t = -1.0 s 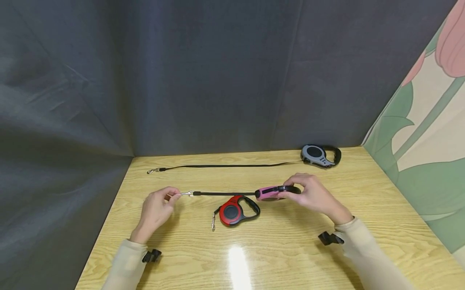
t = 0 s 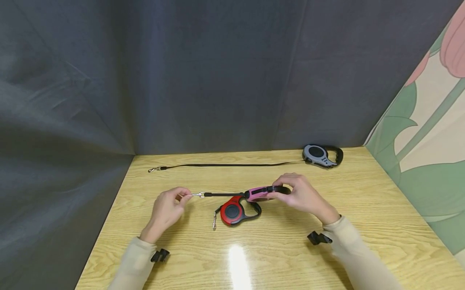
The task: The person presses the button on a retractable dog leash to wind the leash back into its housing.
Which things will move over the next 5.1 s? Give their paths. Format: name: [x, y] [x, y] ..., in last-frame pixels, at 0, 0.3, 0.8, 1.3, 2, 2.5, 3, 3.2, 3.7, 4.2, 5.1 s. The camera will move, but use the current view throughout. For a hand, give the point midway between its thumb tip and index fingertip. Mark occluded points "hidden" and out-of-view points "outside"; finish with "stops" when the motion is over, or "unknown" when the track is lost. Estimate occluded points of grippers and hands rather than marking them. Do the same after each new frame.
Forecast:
pink retractable dog leash: [264, 193] [260, 194] [255, 196] [252, 197] [259, 201] [264, 202] [267, 199] [274, 199] [282, 205] stops
left hand: [197, 196] [201, 197] [210, 200] [217, 201] [230, 207] [258, 205] [266, 204] [270, 204] [279, 212] stops
right hand: [275, 194] [271, 195] [264, 197] [261, 196] [270, 187] [275, 186] [276, 187] [283, 196] [292, 204] [293, 206] [296, 206]

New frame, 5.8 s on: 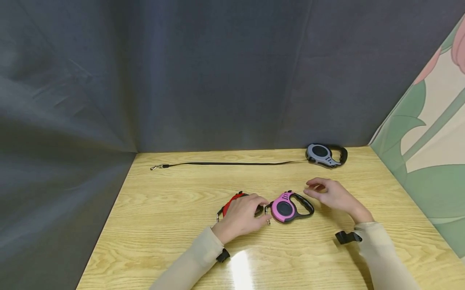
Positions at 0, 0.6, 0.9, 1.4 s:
left hand: [276, 210] [260, 211] [250, 209] [235, 205]
right hand: [311, 188] [329, 176] [339, 170] [343, 165]

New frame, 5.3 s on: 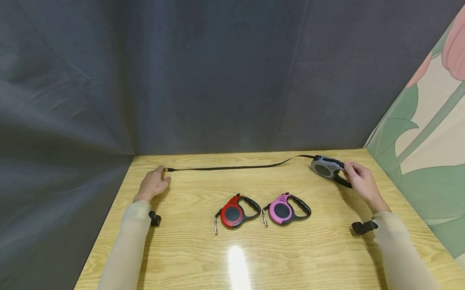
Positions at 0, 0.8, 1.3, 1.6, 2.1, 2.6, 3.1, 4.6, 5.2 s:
gray retractable dog leash: [330, 169] [331, 170] [330, 169] [332, 170] [336, 173] [335, 177] [332, 180] [314, 184] [308, 185]
left hand: [172, 171] [164, 186] [161, 188] [158, 186] [144, 186] [139, 186] [140, 186] [149, 189] [157, 190]
right hand: [352, 169] [352, 172] [348, 169] [347, 169] [351, 174] [353, 174] [349, 174] [328, 176] [321, 179]

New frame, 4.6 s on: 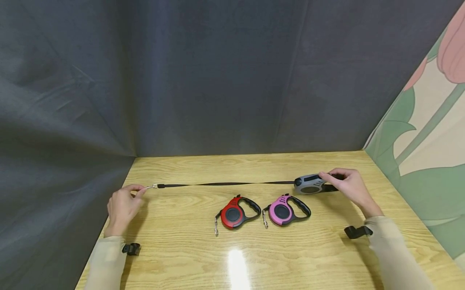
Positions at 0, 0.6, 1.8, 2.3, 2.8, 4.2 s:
gray retractable dog leash: [314, 184] [307, 185] [298, 185] [292, 188] [287, 189] [273, 192]
left hand: [150, 189] [157, 191] [168, 191] [172, 192] [177, 192] [194, 195]
right hand: [328, 177] [320, 180] [310, 181] [304, 183] [299, 184] [284, 189]

